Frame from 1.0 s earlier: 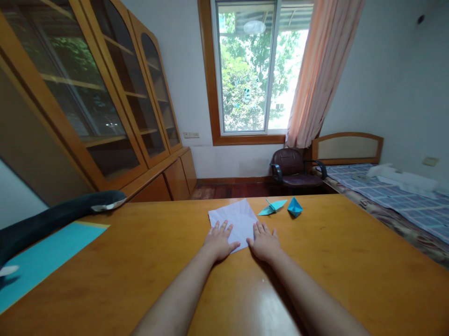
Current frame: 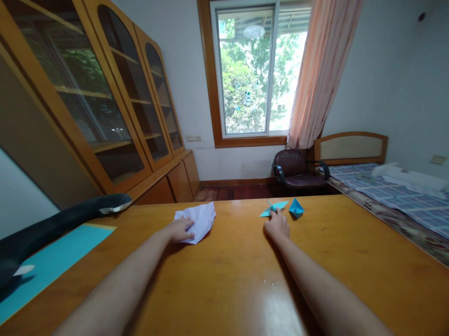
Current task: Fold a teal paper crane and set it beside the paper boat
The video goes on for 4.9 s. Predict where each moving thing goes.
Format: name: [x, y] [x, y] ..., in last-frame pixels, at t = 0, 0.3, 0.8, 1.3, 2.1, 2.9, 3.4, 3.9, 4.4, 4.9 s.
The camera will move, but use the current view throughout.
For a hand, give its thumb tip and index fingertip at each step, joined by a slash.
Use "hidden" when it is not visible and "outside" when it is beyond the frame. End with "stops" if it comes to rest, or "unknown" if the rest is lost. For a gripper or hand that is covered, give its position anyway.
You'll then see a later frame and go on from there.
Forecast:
teal paper crane: [274, 209] [269, 211] [245, 225] [245, 226] [243, 223] [247, 226] [242, 224] [243, 227] [239, 232] [240, 231]
left hand: [193, 235]/[194, 222] [203, 214]/[202, 206] [244, 231]/[242, 223] [244, 231]/[243, 231] [241, 231]/[243, 228] [249, 237]/[252, 229] [246, 232]/[242, 219] [244, 234]/[244, 227] stops
right hand: [271, 220]/[270, 211] [268, 222]/[267, 211] [250, 231]/[247, 226] [247, 230]/[250, 223] [249, 231]/[246, 222] [250, 228]/[246, 226] [247, 230]/[245, 229] [245, 235]/[241, 232] [249, 238]/[244, 236] [251, 237]/[246, 233]

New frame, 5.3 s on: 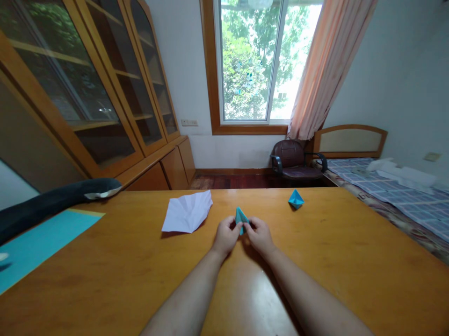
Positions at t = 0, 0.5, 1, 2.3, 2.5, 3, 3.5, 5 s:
teal paper crane: [241, 220] [245, 216] [242, 215] [242, 226] [243, 227] [244, 227] [245, 225] [253, 220]
left hand: [243, 223]/[244, 223] [249, 229]/[242, 213] [241, 223]/[242, 223] [244, 224]/[241, 211] [243, 224]/[243, 222] [243, 220]/[243, 221] [245, 219]/[244, 220] [254, 232]/[249, 238]
right hand: [244, 224]/[242, 228] [247, 220]/[247, 209] [246, 223]/[245, 213] [242, 225]/[239, 220] [244, 224]/[242, 224] [246, 221]/[241, 220] [246, 220]/[248, 222] [255, 212]/[256, 215]

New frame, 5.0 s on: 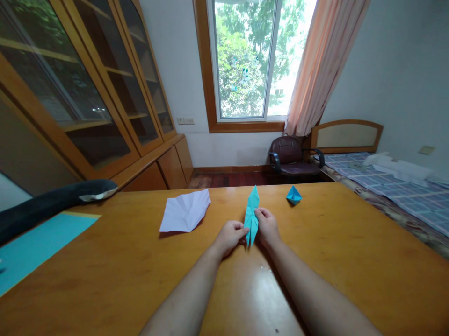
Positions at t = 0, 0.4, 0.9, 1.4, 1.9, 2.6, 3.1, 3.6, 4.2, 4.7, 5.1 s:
teal paper crane: [251, 217] [244, 221] [241, 219] [243, 219] [245, 221] [243, 219] [241, 219] [243, 220] [241, 226] stops
left hand: [252, 229]/[248, 235] [246, 221]/[245, 221] [243, 224]/[242, 217] [241, 218]/[243, 220] [243, 218]/[246, 223] [239, 215]/[241, 220] [240, 216]/[242, 219] [240, 216]/[242, 219] [242, 221]/[240, 209] [245, 227]/[245, 220] [243, 221]/[242, 218]
right hand: [254, 210]/[254, 212] [242, 218]/[246, 221] [242, 227]/[240, 215] [243, 219]/[240, 216] [243, 217]/[242, 220] [249, 212]/[249, 217] [246, 214]/[248, 217] [247, 215]/[245, 215] [241, 226]/[244, 213] [243, 231]/[241, 212] [241, 224]/[244, 222]

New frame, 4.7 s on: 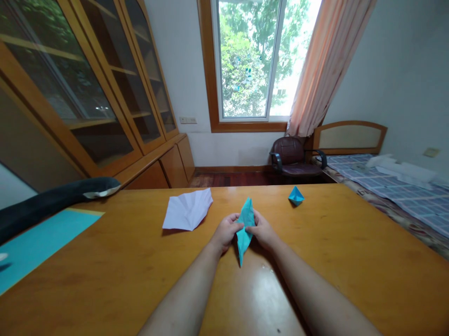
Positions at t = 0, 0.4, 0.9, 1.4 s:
left hand: [247, 226]/[247, 219] [245, 221]/[244, 217] [243, 217]/[237, 213] [245, 220]/[242, 216]
right hand: [245, 230]/[243, 212] [243, 223]/[246, 222] [246, 222]/[251, 217] [249, 217]/[252, 213]

